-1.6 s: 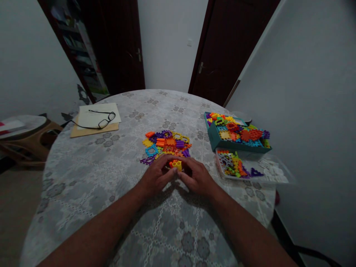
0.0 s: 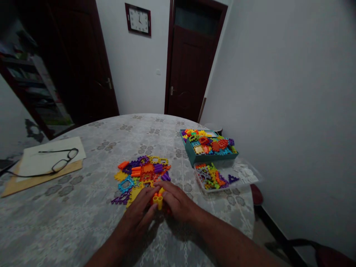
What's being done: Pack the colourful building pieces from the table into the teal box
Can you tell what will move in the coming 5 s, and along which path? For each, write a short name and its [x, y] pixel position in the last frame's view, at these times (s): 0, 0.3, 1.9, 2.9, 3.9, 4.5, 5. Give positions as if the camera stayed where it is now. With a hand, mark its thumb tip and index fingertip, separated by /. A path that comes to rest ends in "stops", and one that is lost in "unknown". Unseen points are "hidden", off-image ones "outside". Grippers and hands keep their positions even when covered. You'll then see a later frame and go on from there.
left hand: [153, 204]/[160, 190] [154, 203]/[157, 185] [136, 197]/[137, 191] [147, 199]/[149, 187] [148, 198]/[147, 192] [139, 194]/[142, 191] [139, 194]/[142, 190]
right hand: [163, 193]/[152, 186] [152, 201]/[151, 186] [206, 118]/[205, 119] [171, 181]/[167, 173] [169, 175]/[166, 173] [159, 172]/[157, 172] [160, 173]/[161, 172]

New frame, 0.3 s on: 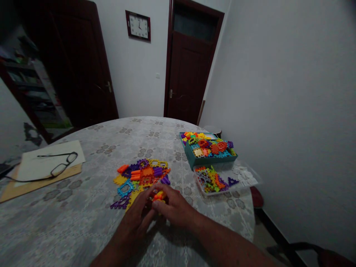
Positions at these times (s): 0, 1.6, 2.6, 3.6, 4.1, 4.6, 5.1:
bunch of purple and orange tube pieces: [158, 171] [158, 171] [158, 171] [158, 171] [157, 172] [158, 172] [148, 177]
left hand: [154, 207]/[156, 189] [135, 201]/[137, 195] [147, 203]/[149, 191] [148, 202]/[146, 196] [139, 198]/[141, 195] [139, 198]/[142, 194] [137, 195]/[138, 187]
right hand: [152, 205]/[150, 190] [205, 121]/[204, 122] [171, 184]/[166, 177] [168, 178]/[166, 176] [159, 175]/[157, 175] [160, 176]/[160, 176] unknown

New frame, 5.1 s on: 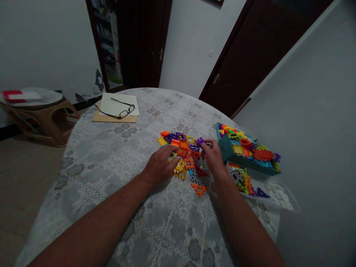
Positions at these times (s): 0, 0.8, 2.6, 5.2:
bunch of purple and orange tube pieces: [185, 148] [170, 147] [161, 146] [191, 159]
left hand: [178, 158]/[179, 151] [173, 152]/[175, 141] [160, 139]/[161, 140] [185, 148]/[193, 154]

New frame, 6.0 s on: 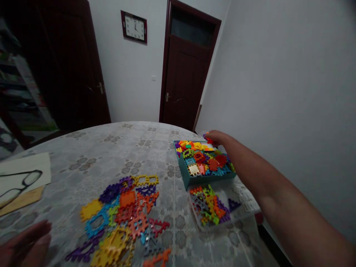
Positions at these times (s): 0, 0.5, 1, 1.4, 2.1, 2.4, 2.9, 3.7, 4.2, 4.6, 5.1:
orange triangle piece: [158, 260] [158, 260] [158, 260] [158, 260] [159, 264] [155, 245] [153, 246] [143, 266] [144, 264] outside outside
grey triangle piece: [152, 245] [152, 245] [152, 245] [152, 245] [152, 245] hidden hidden hidden [157, 214] [153, 237] [138, 259]

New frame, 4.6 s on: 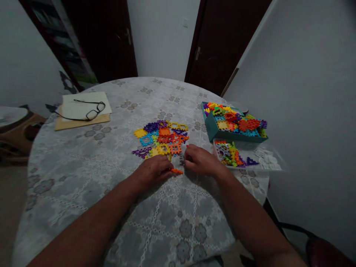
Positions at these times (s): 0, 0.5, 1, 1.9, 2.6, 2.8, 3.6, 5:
grey triangle piece: [182, 159] [173, 165] hidden hidden hidden hidden hidden hidden
dark red triangle piece: [187, 150] [187, 150] [188, 153] [186, 153] [180, 164] [174, 171] [172, 174] hidden
orange triangle piece: [183, 139] [183, 139] [183, 139] [183, 139] [183, 139] [183, 139] [183, 143] [171, 163]
left hand: [175, 173]/[172, 173] [173, 172]/[172, 171] [172, 173]/[169, 173] [170, 174]/[168, 175] [171, 174]/[171, 172] [170, 173]/[171, 170] [171, 175]/[171, 173] [167, 168]/[170, 163]
right hand: [187, 162]/[186, 162] [176, 171]/[176, 172] [193, 156]/[193, 155] [188, 159]/[188, 155] [187, 161]/[185, 161] [181, 167]/[180, 169] [186, 146]/[183, 141] [178, 165]/[175, 168]

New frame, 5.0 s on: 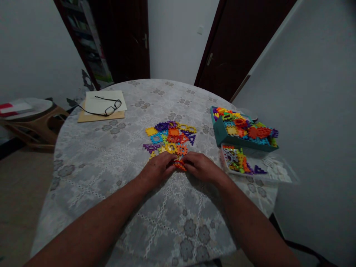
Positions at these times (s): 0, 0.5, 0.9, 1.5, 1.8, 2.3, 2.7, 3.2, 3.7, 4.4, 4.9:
purple triangle piece: [190, 138] [190, 138] [190, 138] [191, 140] [193, 149] [193, 156] [184, 162] [179, 163] [179, 166] [179, 166] hidden
red-orange triangle piece: hidden hidden hidden [182, 139] [182, 139] [182, 139] [182, 139] [182, 139] [184, 141] [184, 161] [181, 164]
right hand: [186, 165]/[182, 168] [185, 169]/[184, 167] [181, 171]/[178, 167] [194, 149]/[192, 143] [196, 153]/[194, 148] [200, 159]/[199, 158] [191, 164]/[188, 166] [186, 163]/[182, 166] [190, 144]/[184, 141] [190, 162]/[190, 165] [186, 160]/[187, 164]

